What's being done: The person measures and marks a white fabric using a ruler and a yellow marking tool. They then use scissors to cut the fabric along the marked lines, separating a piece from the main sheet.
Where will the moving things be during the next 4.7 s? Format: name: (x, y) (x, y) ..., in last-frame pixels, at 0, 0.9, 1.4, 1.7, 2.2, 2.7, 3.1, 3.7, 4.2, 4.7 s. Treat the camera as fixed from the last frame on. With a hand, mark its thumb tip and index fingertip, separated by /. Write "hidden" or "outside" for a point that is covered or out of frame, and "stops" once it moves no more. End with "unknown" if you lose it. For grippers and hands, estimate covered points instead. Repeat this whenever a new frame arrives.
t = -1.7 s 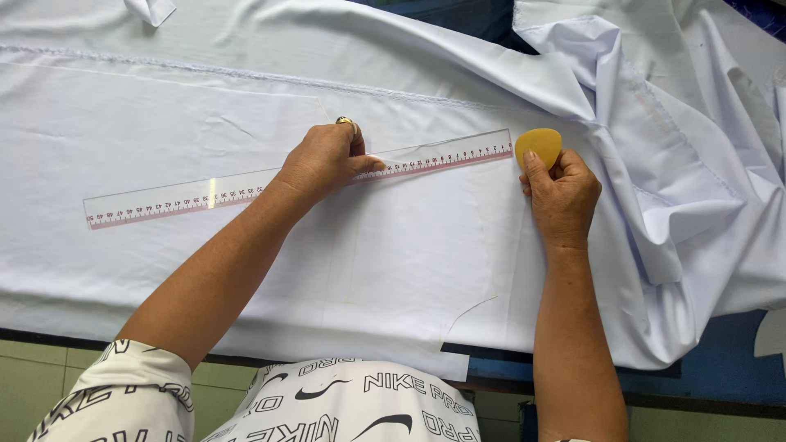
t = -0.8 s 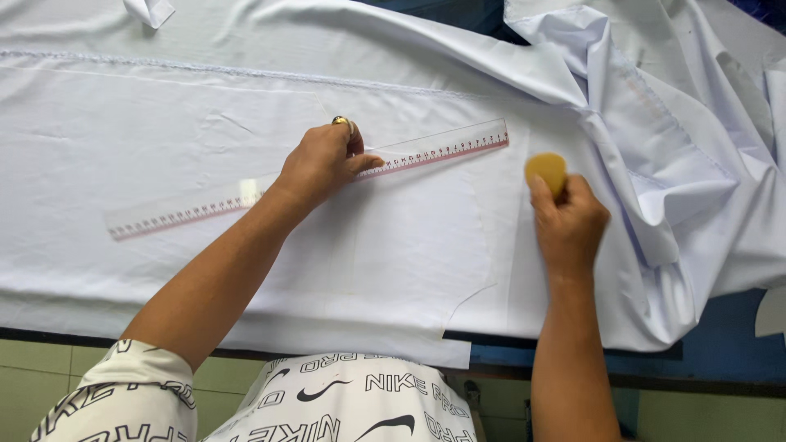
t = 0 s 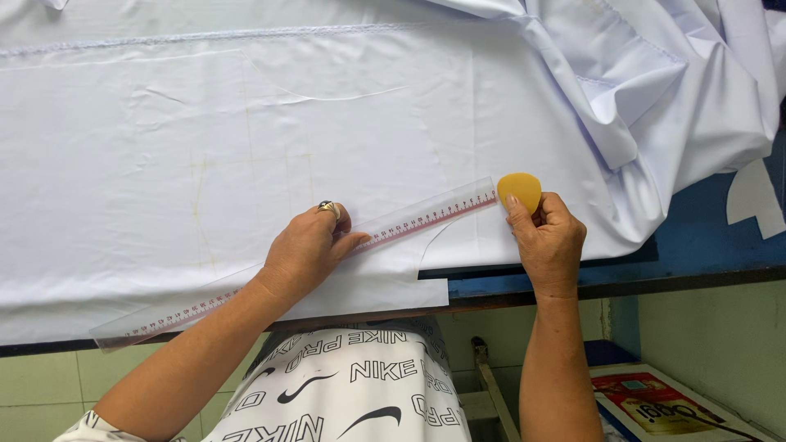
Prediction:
clear ruler with red scale: (301, 263) (302, 265) (290, 96) (452, 174) (481, 197) (485, 203) (486, 200) (487, 193) (478, 179) (486, 183)
yellow tailor's chalk: (519, 193) (520, 190) (588, 253) (560, 278) (579, 308) (585, 300) (552, 210) (543, 165) (462, 38) (488, 112)
left hand: (362, 235)/(344, 232) (368, 234)/(350, 230) outside/(237, 6) (437, 121)/(431, 133) (454, 146)/(446, 104) (473, 163)/(448, 99) (479, 181)/(451, 101) stops
right hand: (513, 195)/(519, 208) (517, 193)/(524, 204) (580, 255)/(577, 250) (553, 285)/(553, 281) (577, 309)/(573, 310) (580, 299)/(580, 311) (552, 212)/(543, 216) (545, 168)/(549, 183) (458, 44)/(472, 61) (485, 117)/(502, 132)

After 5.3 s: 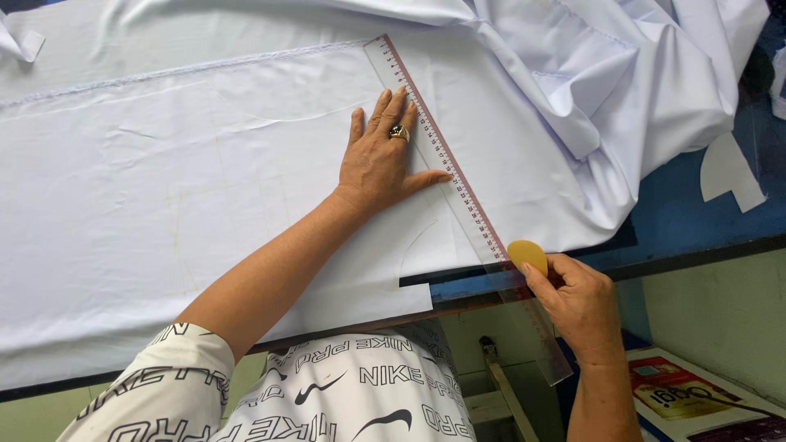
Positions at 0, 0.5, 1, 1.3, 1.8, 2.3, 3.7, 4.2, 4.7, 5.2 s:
clear ruler with red scale: (459, 199) (462, 241) (425, 237) (416, 237) (414, 230) (411, 233) (442, 244) stops
yellow tailor's chalk: (527, 258) (527, 308) (479, 308) (488, 232) (452, 185) (457, 180) (463, 132) (462, 131) (440, 59) (422, 63)
left hand: (450, 179)/(414, 106) (447, 199)/(429, 158) (405, 159)/(393, 115) (408, 172)/(390, 111) (406, 180)/(388, 115) (406, 182)/(388, 119) (436, 204)/(421, 122) (437, 205)/(420, 124) (434, 173)/(421, 133) (431, 172)/(413, 128)
right hand: (528, 264)/(533, 268) (528, 313)/(523, 313) (478, 315)/(476, 320) (488, 236)/(483, 232) (451, 184)/(449, 190) (455, 180)/(453, 178) (463, 131)/(462, 136) (464, 131)/(462, 134) (433, 65)/(441, 57) (415, 64)/(416, 55)

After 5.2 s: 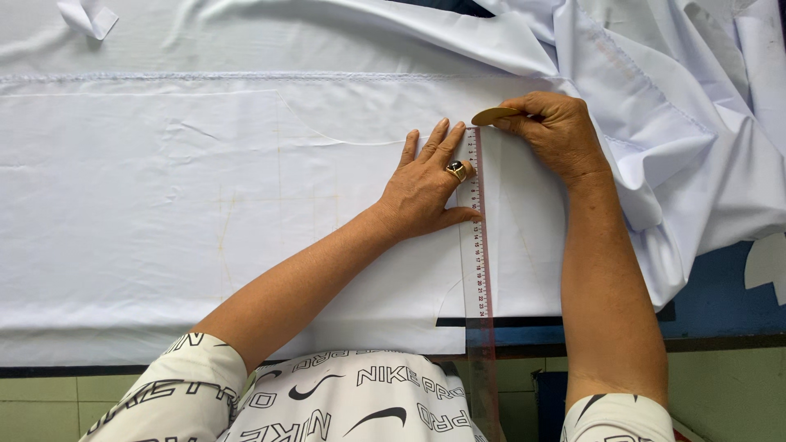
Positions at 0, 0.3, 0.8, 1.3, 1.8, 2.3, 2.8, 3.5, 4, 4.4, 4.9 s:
clear ruler with red scale: (478, 292) (477, 293) (476, 291) (459, 292) (401, 296) (402, 297) (401, 297) (401, 295) (400, 300) (418, 286) (263, 148)
yellow tailor's chalk: (494, 117) (505, 123) (525, 255) (509, 391) (449, 388) (450, 312) (453, 306) (413, 115) (496, 224) (485, 394) (449, 171)
left hand: (479, 219)/(467, 172) (478, 223)/(466, 173) (476, 177)/(458, 132) (456, 187)/(452, 165) (399, 241)/(398, 181) (400, 235)/(399, 177) (400, 233)/(398, 177) (400, 205)/(398, 177) (401, 206)/(398, 177) (404, 243)/(431, 226) (289, 165)/(282, 134)
right hand: (486, 116)/(490, 107) (505, 120)/(510, 118) (525, 259)/(523, 260) (507, 398)/(508, 396) (446, 395)/(450, 392) (454, 315)/(450, 317) (454, 309)/(455, 309) (417, 121)/(413, 111) (490, 231)/(493, 216) (484, 397)/(486, 399) (444, 171)/(452, 165)

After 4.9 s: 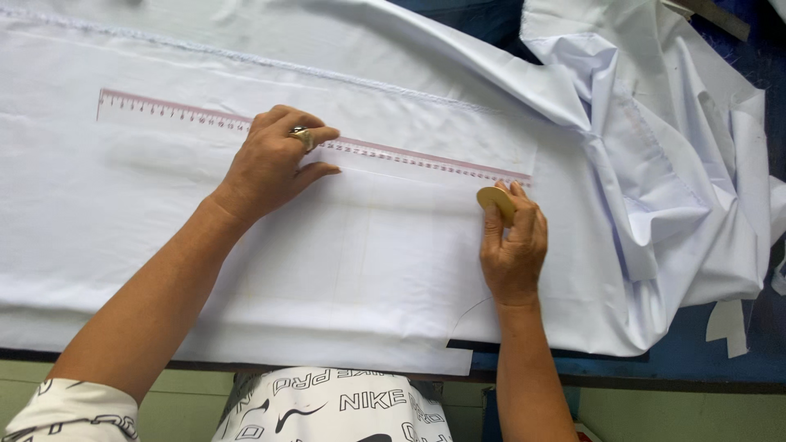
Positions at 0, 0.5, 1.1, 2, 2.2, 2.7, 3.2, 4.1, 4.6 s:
clear ruler with red scale: (317, 150) (324, 150) (323, 153) (324, 148) (323, 148) (321, 151) (328, 152) (302, 136) (279, 68)
yellow tailor's chalk: (496, 204) (494, 203) (493, 202) (430, 142) (389, 128) (454, 143) (527, 159) (460, 228) (409, 261)
left hand: (333, 169)/(333, 138) (333, 165)/(339, 145) (331, 163)/(336, 152) (424, 224)/(399, 170) (424, 222)/(398, 167) (424, 214)/(397, 169) (394, 185)/(400, 170) (246, 116)/(145, 76) (315, 3)/(314, 15)
right hand: (492, 203)/(499, 199) (492, 204)/(498, 204) (491, 202)/(497, 202) (419, 145)/(428, 139) (386, 132)/(389, 128) (451, 143)/(455, 139) (520, 158)/(537, 162) (458, 231)/(460, 231) (412, 267)/(406, 264)

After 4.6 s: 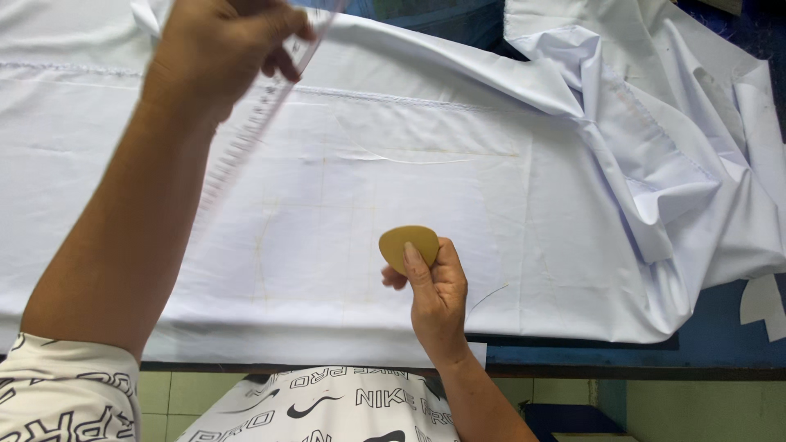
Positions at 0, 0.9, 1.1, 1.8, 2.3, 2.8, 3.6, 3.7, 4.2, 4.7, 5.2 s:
clear ruler with red scale: (276, 80) (318, 122) (318, 123) (320, 118) (322, 117) (323, 118) (327, 120) (323, 119) (253, 90) (290, 170) (425, 313)
yellow tailor's chalk: (408, 247) (413, 258) (404, 256) (454, 150) (448, 150) (455, 154) (452, 153) (451, 146) (486, 252) (367, 221) (469, 412)
white cut fabric panel: (227, 227) (227, 227) (227, 227) (227, 227) (227, 227) (227, 227) (227, 227) (227, 227) (233, 232) (214, 242) (191, 223)
left hand: (303, 21)/(302, 30) (376, 127)/(354, 118) (377, 127)/(354, 118) (378, 128)/(358, 115) (379, 128)/(358, 114) (379, 128)/(359, 114) (378, 120)/(357, 111) (378, 120)/(358, 110) (277, 24)/(278, 25) (254, 72)/(243, 71) (431, 221)/(429, 165)
right hand: (410, 251)/(406, 251) (415, 258)/(410, 262) (407, 256)/(406, 269) (450, 160)/(460, 172) (443, 159)/(453, 171) (452, 163)/(461, 174) (451, 163)/(458, 170) (451, 158)/(458, 166) (482, 257)/(482, 263) (365, 229)/(363, 211) (463, 413)/(457, 393)

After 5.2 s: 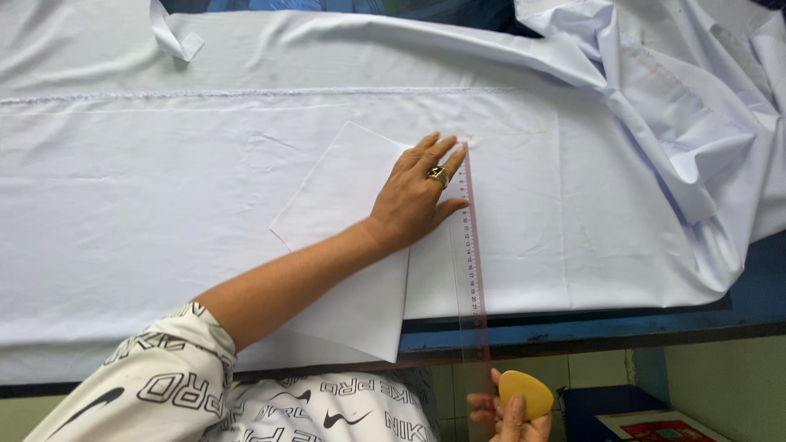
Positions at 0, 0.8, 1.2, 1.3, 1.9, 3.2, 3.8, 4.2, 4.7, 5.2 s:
clear ruler with red scale: (470, 298) (470, 285) (471, 284) (471, 284) (472, 287) (475, 282) (475, 278) (475, 284) stops
yellow tailor's chalk: (524, 394) (519, 378) (519, 379) (520, 378) (525, 374) (511, 158) (489, 134) (498, 251) (508, 323) (508, 144)
left hand: (467, 204)/(462, 148) (466, 193)/(459, 157) (467, 194)/(461, 157) (467, 194)/(461, 157) (468, 197)/(462, 160) (476, 241)/(464, 160) stops
right hand: (519, 395)/(508, 378) (516, 379)/(518, 368) (516, 379)/(514, 367) (516, 379)/(515, 367) (521, 377)/(523, 367) (505, 157)/(508, 173) (486, 135)/(491, 148) (495, 257)/(509, 271) (508, 332)/(517, 344) (503, 151)/(507, 145)

